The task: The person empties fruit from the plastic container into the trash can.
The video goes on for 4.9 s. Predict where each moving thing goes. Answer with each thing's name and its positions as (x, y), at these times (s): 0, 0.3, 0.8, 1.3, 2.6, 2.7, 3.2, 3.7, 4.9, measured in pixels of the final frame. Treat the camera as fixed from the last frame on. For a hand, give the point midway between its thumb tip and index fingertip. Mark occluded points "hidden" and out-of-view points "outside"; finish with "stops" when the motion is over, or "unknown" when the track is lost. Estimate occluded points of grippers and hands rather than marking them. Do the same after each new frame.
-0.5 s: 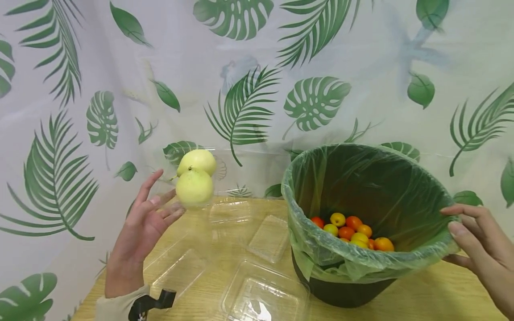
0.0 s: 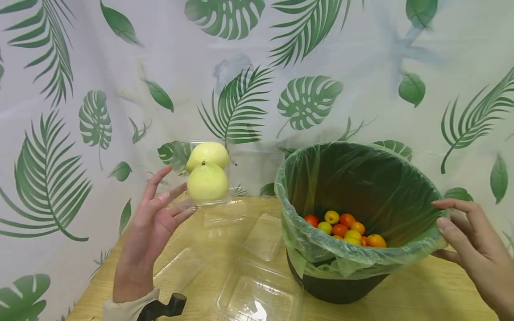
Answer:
clear plastic container: (208, 177) (221, 172) (246, 165) (279, 159) (305, 158) (304, 158) (308, 159) (311, 158) (318, 159)
pale green pear: (209, 154) (228, 149) (253, 138) (279, 129) (315, 137) (316, 137) (318, 138) (322, 140) (329, 144)
pale green pear: (207, 183) (226, 179) (253, 171) (284, 165) (315, 178) (315, 179) (315, 180) (316, 183) (318, 186)
left hand: (185, 178) (201, 171) (224, 158) (255, 152) (302, 173) (303, 174) (305, 178) (307, 182) (312, 188)

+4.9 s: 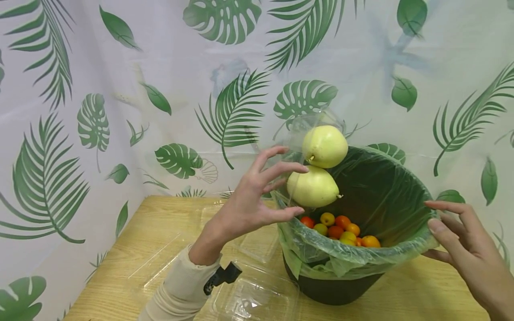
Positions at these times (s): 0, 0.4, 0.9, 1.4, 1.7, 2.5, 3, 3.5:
clear plastic container: (312, 160) (312, 160) (310, 158) (290, 150) (243, 148) (178, 156) (156, 170) (150, 188)
pale green pear: (324, 146) (329, 148) (356, 227) stops
pale green pear: (313, 187) (314, 188) (347, 242) hidden hidden hidden hidden hidden
left hand: (308, 189) (308, 190) (304, 187) (279, 177) (237, 175) (172, 174) (153, 181) (155, 195)

